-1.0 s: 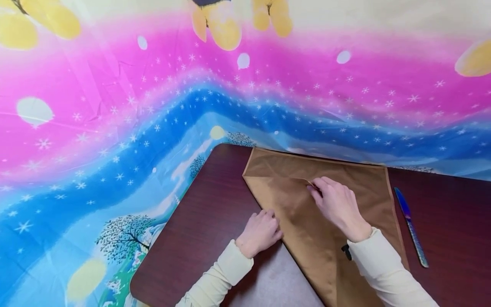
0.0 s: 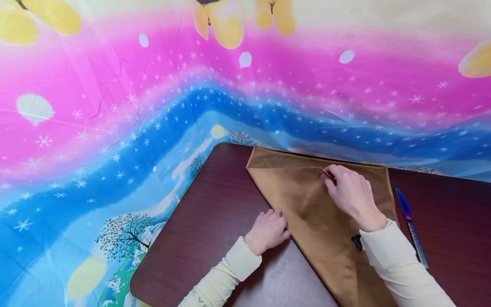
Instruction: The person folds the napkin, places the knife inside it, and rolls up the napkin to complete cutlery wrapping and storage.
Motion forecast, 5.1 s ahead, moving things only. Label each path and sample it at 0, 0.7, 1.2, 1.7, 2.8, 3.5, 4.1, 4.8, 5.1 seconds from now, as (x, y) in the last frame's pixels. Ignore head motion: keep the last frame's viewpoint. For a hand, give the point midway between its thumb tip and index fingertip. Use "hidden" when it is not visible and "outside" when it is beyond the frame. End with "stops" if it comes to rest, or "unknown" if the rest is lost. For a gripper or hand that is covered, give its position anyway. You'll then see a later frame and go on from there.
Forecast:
brown satin napkin: (340, 217) (342, 215) (344, 214) (345, 213) (349, 211) (353, 211) stops
left hand: (288, 230) (296, 232) (302, 230) (305, 225) (314, 228) (318, 227) unknown
right hand: (327, 176) (338, 167) (348, 166) (354, 164) (369, 154) (377, 152) (379, 150) (373, 166) (378, 174)

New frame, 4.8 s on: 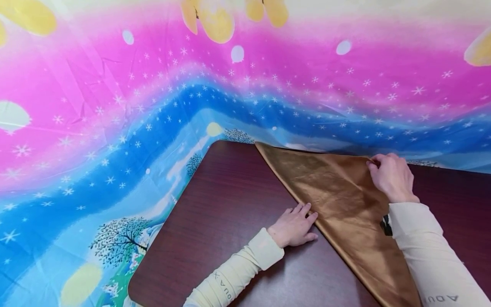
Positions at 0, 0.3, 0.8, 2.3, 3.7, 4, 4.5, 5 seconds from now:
right hand: (373, 161) (379, 169) (380, 180) (379, 172) (366, 176) (361, 178) stops

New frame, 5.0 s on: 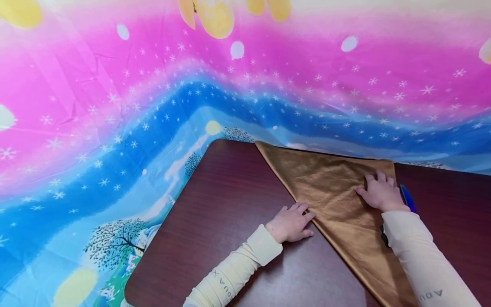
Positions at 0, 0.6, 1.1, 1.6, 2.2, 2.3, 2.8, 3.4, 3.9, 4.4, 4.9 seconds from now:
left hand: (317, 225) (317, 228) (317, 227) (317, 227) (309, 215) (304, 209) (294, 195) (288, 182) (287, 178) stops
right hand: (364, 181) (347, 207) (350, 232) (364, 252) (368, 257) stops

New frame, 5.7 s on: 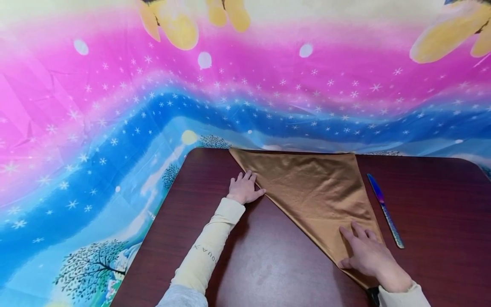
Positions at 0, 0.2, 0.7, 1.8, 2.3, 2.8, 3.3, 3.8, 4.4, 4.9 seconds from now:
brown satin napkin: (325, 200) (323, 200) (321, 202) (309, 209) (304, 212) (302, 214) (301, 216) (299, 217) (298, 218) (295, 218)
left hand: (263, 182) (262, 183) (257, 188) (240, 208) (236, 213) (236, 216) (236, 221) (236, 223) stops
right hand: (343, 246) (343, 247) (344, 250) (344, 254) (348, 254) (349, 255) (343, 247) stops

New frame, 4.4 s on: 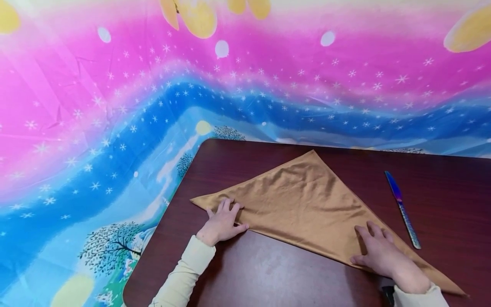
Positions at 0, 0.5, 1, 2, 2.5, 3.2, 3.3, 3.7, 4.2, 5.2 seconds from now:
left hand: (248, 216) (247, 216) (244, 216) (232, 212) (229, 210) (227, 209) (227, 209) (226, 210) (235, 214) (236, 214)
right hand: (358, 244) (358, 242) (359, 241) (358, 241) (358, 242) (358, 242) (358, 241) (358, 241) (373, 232) unknown

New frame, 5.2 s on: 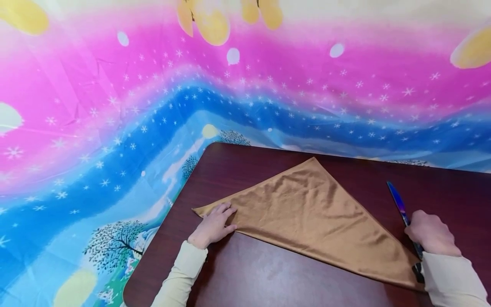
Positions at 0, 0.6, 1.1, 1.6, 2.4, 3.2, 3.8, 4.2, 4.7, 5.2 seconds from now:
iridescent table knife: (405, 219) (405, 219) (405, 218) (406, 216) (410, 215) (406, 211) (403, 210) (399, 209) (392, 208) (386, 209)

